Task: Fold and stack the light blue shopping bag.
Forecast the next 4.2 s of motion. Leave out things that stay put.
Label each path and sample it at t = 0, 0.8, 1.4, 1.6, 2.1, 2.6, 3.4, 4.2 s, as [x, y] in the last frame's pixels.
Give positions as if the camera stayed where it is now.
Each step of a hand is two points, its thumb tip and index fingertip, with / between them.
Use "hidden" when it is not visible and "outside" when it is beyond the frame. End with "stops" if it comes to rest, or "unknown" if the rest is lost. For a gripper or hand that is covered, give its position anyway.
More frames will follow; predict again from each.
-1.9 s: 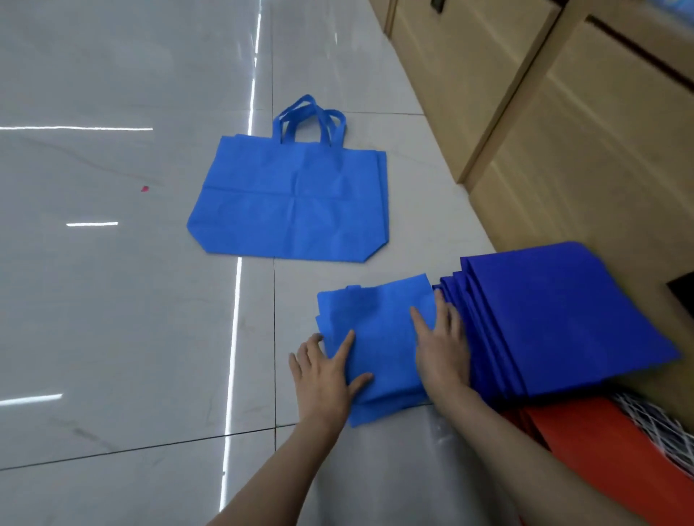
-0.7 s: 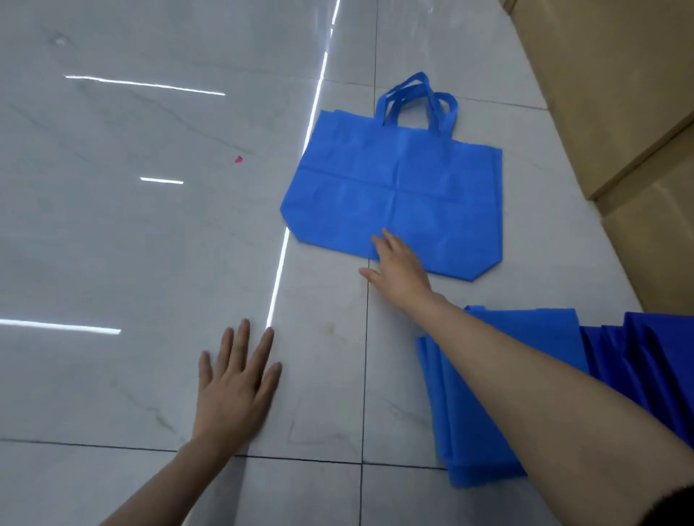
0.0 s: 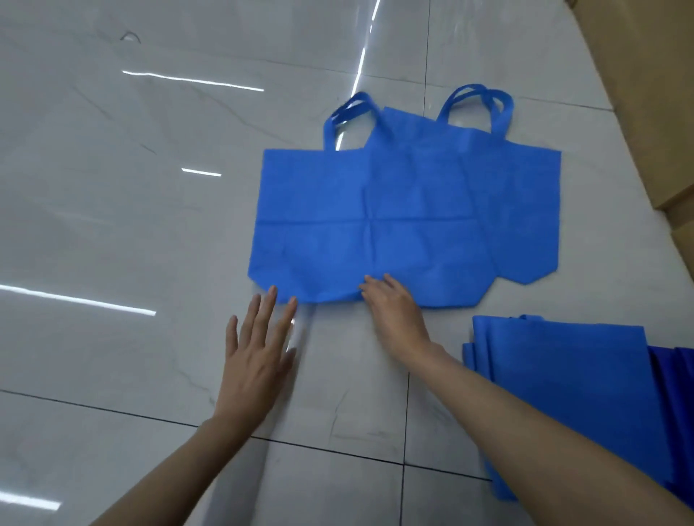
light blue shopping bag: [369, 226] [243, 306] [270, 313] [270, 315] [269, 312] [270, 310] [270, 311] [265, 308]
left hand: [296, 351]/[292, 297] [125, 394]/[94, 371] [138, 337]/[126, 356] [143, 336]/[122, 357] [185, 327]/[166, 306] [203, 337]/[185, 306] stops
right hand: [362, 295]/[362, 300] [392, 338]/[388, 344] [391, 269]/[401, 286] [386, 271]/[405, 296] [381, 280]/[406, 284] [221, 335]/[222, 308] [285, 223]/[300, 219] [280, 357]/[275, 320]

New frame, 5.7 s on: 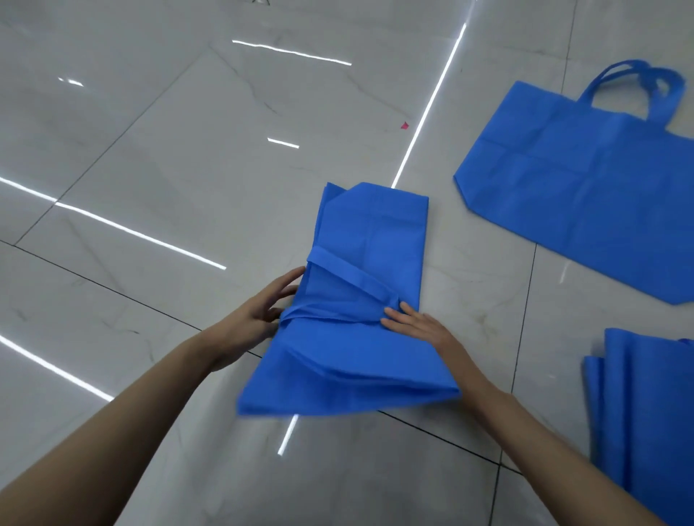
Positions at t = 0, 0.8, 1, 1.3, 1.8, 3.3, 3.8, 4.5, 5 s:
light blue shopping bag: [352, 298] [371, 252] [371, 302] [361, 290] [361, 294] [589, 354] outside outside outside
left hand: [293, 325]/[310, 271] [334, 258]/[311, 248] [330, 285]/[319, 265] [366, 321]/[351, 297] [367, 327]/[344, 301] [563, 398]/[565, 340] outside/[669, 405] [491, 329]/[478, 295] [404, 326]/[388, 288]
right hand: [389, 342]/[376, 321] [409, 263]/[441, 247] [377, 280]/[379, 253] [379, 294]/[382, 274] [364, 265]/[359, 236] outside outside [612, 277]/[597, 253] [524, 242]/[544, 223]

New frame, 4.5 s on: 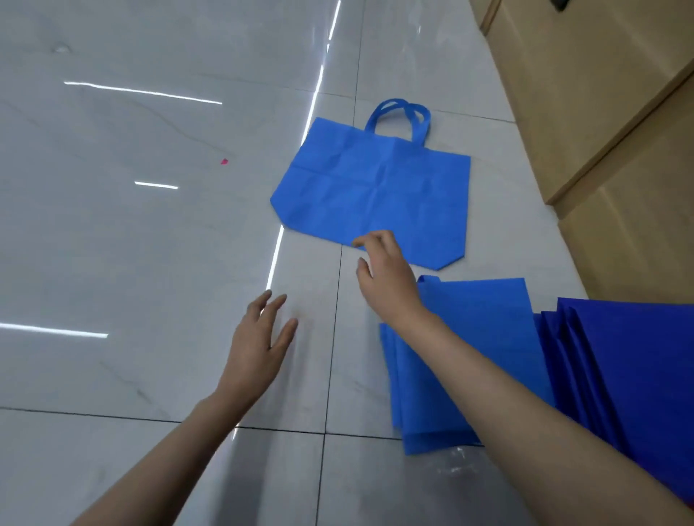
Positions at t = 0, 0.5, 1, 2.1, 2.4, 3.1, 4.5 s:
light blue shopping bag: [377, 192] [380, 192] [265, 242] [183, 323] [193, 320] [212, 323] [210, 323]
left hand: [292, 320]/[284, 296] [225, 339]/[215, 309] [191, 369]/[193, 342] outside/[2, 358] [40, 383]/[41, 385] [125, 337]/[110, 315] [132, 327]/[120, 300]
right hand: [366, 259]/[355, 243] [332, 245]/[348, 227] [249, 331]/[246, 308] [304, 292]/[320, 303] [296, 252]/[310, 276] [295, 285]/[314, 266] [250, 293]/[258, 268]

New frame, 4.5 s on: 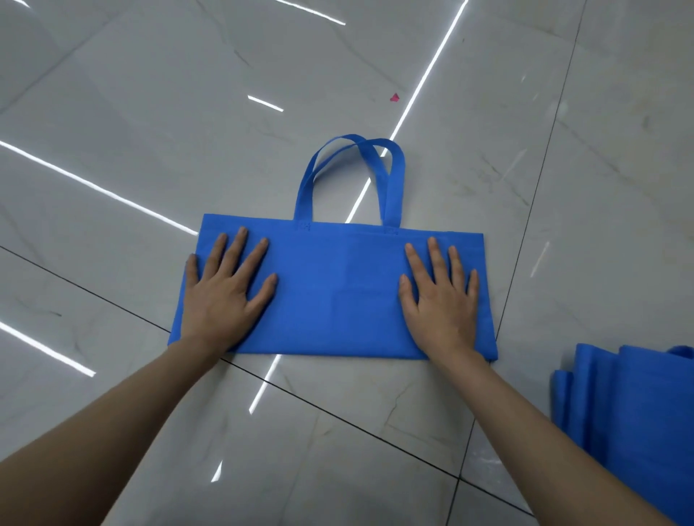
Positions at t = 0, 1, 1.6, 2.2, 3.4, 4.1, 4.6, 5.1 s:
light blue shopping bag: [338, 289] [335, 288] [336, 290] [346, 283] [343, 340] [365, 249] [356, 280] [354, 272]
left hand: [273, 276]/[262, 239] [272, 276]/[262, 238] [272, 277]/[262, 239] [261, 247]/[260, 237] [248, 329]/[303, 294] [320, 256]/[289, 293] [302, 264]/[261, 285] [347, 287]/[339, 249]
right hand: [404, 277]/[411, 245] [364, 182]/[375, 169] [381, 201]/[389, 202] [374, 347]/[357, 313] [387, 397]/[371, 338] [421, 253]/[420, 288] [369, 280]/[363, 240] [376, 267]/[372, 237]

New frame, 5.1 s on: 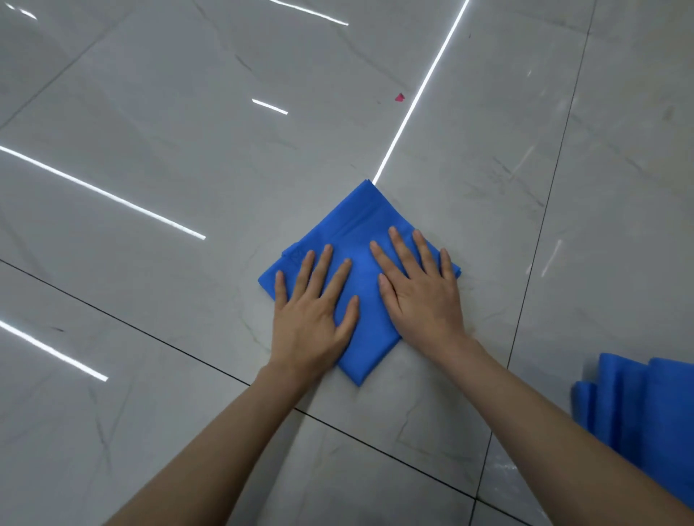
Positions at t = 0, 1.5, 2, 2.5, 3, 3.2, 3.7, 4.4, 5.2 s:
light blue shopping bag: [360, 280] outside outside hidden hidden hidden hidden hidden hidden
stack of folded light blue bags: [645, 418] [645, 418] [689, 494] [631, 418] [679, 312] [685, 288] [670, 284] outside outside
left hand: [354, 297]/[344, 257] outside outside/[586, 424] [595, 389]/[554, 355] [657, 265]/[629, 243] [661, 241]/[625, 221] [646, 244]/[607, 233] outside outside
right hand: [383, 274]/[379, 243] outside outside outside outside outside outside outside outside

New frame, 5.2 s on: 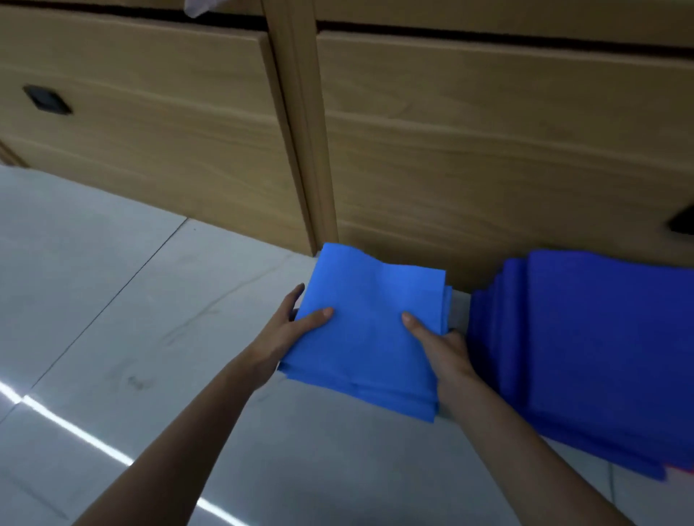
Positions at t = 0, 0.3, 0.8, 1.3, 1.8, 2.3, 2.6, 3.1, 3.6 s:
stack of folded light blue bags: [369, 329] [387, 317] [388, 305] stops
stack of folded dark blue bags: [596, 352] [596, 352] [596, 352] [596, 352] [596, 352] [586, 347] [576, 344] [567, 339] [588, 341]
left hand: [334, 308]/[312, 281] [353, 296]/[339, 272] [328, 365]/[354, 298] [319, 372]/[351, 304] [502, 412]/[488, 312] [537, 405]/[558, 338] [472, 438]/[527, 344] [469, 420]/[527, 342] [688, 497]/outside
right hand: [399, 312]/[412, 322] [438, 297]/[476, 293] [383, 377]/[383, 327] [401, 383]/[385, 321] [592, 407]/[634, 342] [629, 420]/[678, 351] [606, 463]/[663, 374] [583, 457]/[596, 369] outside

